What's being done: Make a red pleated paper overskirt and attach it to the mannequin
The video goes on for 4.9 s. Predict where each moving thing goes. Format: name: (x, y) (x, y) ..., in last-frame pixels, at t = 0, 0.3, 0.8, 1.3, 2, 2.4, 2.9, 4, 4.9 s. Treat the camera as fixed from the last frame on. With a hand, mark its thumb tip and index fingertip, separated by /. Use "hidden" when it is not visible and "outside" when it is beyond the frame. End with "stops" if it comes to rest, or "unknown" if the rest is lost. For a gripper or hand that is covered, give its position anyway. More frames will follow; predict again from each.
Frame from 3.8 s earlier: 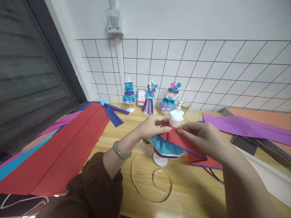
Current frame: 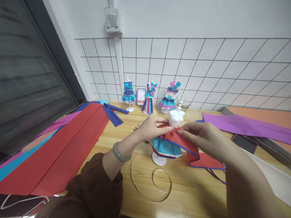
white mannequin with teal layered skirt: (168, 139) (168, 139) (169, 139) (169, 139) (165, 135) (161, 131) (158, 130) (163, 135) (163, 136)
red paper strip with blue trim: (190, 147) (189, 147) (190, 147) (190, 147) (183, 143) (166, 123) (162, 123) (177, 139) (178, 140)
left hand: (175, 130)/(178, 126) (173, 131)/(177, 125) (172, 133)/(177, 126) (172, 133)/(177, 126) (171, 124)/(171, 122) (166, 117)/(165, 119) (164, 116)/(165, 115) (167, 126)/(171, 126) (170, 128)/(168, 126)
right hand: (178, 131)/(188, 144) (178, 132)/(185, 145) (176, 131)/(181, 140) (175, 129)/(184, 142) (175, 127)/(176, 124) (169, 128)/(166, 132) (164, 132)/(163, 136) (172, 130)/(177, 135) (168, 128)/(175, 135)

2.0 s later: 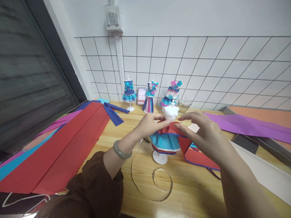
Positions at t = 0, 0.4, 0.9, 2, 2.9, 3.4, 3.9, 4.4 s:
white mannequin with teal layered skirt: (165, 134) (162, 130) (159, 129) (164, 134) stops
red paper strip with blue trim: (185, 143) (167, 122) (163, 123) (178, 138) (179, 139) (181, 141) (182, 141) (184, 143)
left hand: (172, 123)/(172, 121) (167, 117)/(166, 119) (166, 115)/(166, 115) (168, 126)/(172, 125) (171, 127)/(169, 125) (168, 126)/(171, 123) (169, 127)/(171, 125) (169, 128)/(172, 126)
right hand: (176, 127)/(177, 123) (170, 128)/(167, 131) (165, 132)/(164, 135) (174, 130)/(178, 134) (170, 128)/(176, 134) (174, 129)/(177, 136) (173, 128)/(174, 134) (172, 127)/(177, 133)

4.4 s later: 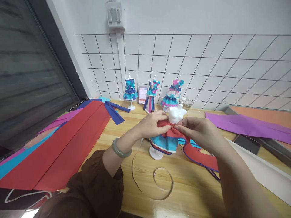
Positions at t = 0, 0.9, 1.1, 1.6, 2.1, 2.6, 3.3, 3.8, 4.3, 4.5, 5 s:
red paper strip with blue trim: (186, 143) (187, 144) (188, 144) (179, 132) (187, 141) (186, 142) (188, 143) (188, 144) (189, 144) stops
right hand: (174, 126)/(179, 132) (175, 127)/(179, 132) (174, 129)/(177, 134) (170, 136)/(182, 139) (175, 131)/(181, 136) (176, 130)/(172, 132) (173, 127)/(175, 132) (172, 127)/(175, 133) (172, 126)/(177, 133) (172, 127)/(178, 133) (173, 128)/(175, 133)

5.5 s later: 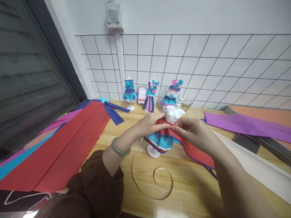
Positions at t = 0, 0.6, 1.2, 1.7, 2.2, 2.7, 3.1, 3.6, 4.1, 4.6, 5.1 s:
white mannequin with teal layered skirt: (164, 134) (159, 130) (157, 129) (160, 136) (162, 137) (162, 138) (162, 139) (161, 139) (162, 139) (163, 139) (159, 136)
red paper strip with blue trim: (189, 145) (180, 131) (165, 123) (182, 143) (184, 145) (186, 146) (187, 148) (186, 145) (186, 147) (187, 148) (187, 143)
left hand: (172, 126)/(169, 125) (166, 115)/(163, 115) (163, 113)/(162, 114) (168, 123)/(168, 124) (170, 127)/(169, 125) (172, 131)/(172, 125) (171, 133)/(174, 124) (169, 133)/(174, 126) (169, 134)/(173, 127) (171, 131)/(174, 126) (169, 127)/(168, 124)
right hand: (171, 127)/(176, 134) (173, 127)/(166, 123) (167, 133)/(162, 133) (172, 126)/(175, 132) (168, 128)/(176, 135) (173, 131)/(177, 138) (175, 134)/(178, 141) (174, 134)/(171, 138) (172, 131)/(172, 136) (173, 128)/(175, 135) (176, 128)/(173, 128)

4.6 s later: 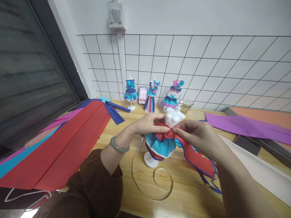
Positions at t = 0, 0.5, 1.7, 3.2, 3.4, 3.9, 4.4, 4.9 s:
white mannequin with teal layered skirt: (163, 139) (160, 136) (154, 117) (166, 135) stops
red paper strip with blue trim: (187, 149) (188, 144) (167, 108) (188, 143) (188, 145) (187, 143) stops
long thin dark blue paper strip: (210, 185) (210, 185) (218, 188) (203, 186) stops
left hand: (172, 131)/(175, 126) (170, 127)/(169, 124) (156, 103)/(156, 99) (173, 129)/(172, 123) (172, 131)/(174, 122) (176, 133)/(175, 123) (174, 131)/(177, 122) (173, 133)/(178, 123)
right hand: (174, 129)/(175, 135) (177, 128)/(174, 128) (224, 151)/(221, 151) (174, 130)/(175, 134) (176, 129)/(176, 135) (176, 130)/(175, 134) (177, 130)/(176, 135) (178, 132)/(173, 133)

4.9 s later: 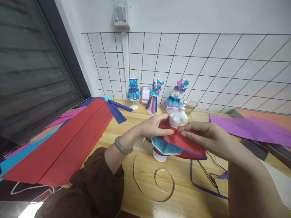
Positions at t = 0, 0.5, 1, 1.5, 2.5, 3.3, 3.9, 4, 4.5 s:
red paper strip with blue trim: (189, 144) (189, 144) (190, 146) (190, 144) (189, 143) (195, 147) (192, 145) stops
left hand: (176, 134)/(182, 124) (176, 136)/(181, 126) (177, 138)/(185, 130) (180, 132)/(179, 124) (174, 129)/(179, 110) (176, 132)/(184, 111) (178, 131)/(185, 111) stops
right hand: (182, 134)/(176, 135) (178, 132)/(177, 133) (178, 134)/(177, 134) (179, 131)/(179, 135) (179, 132)/(180, 138) (183, 134)/(180, 139) (180, 131)/(182, 137) stops

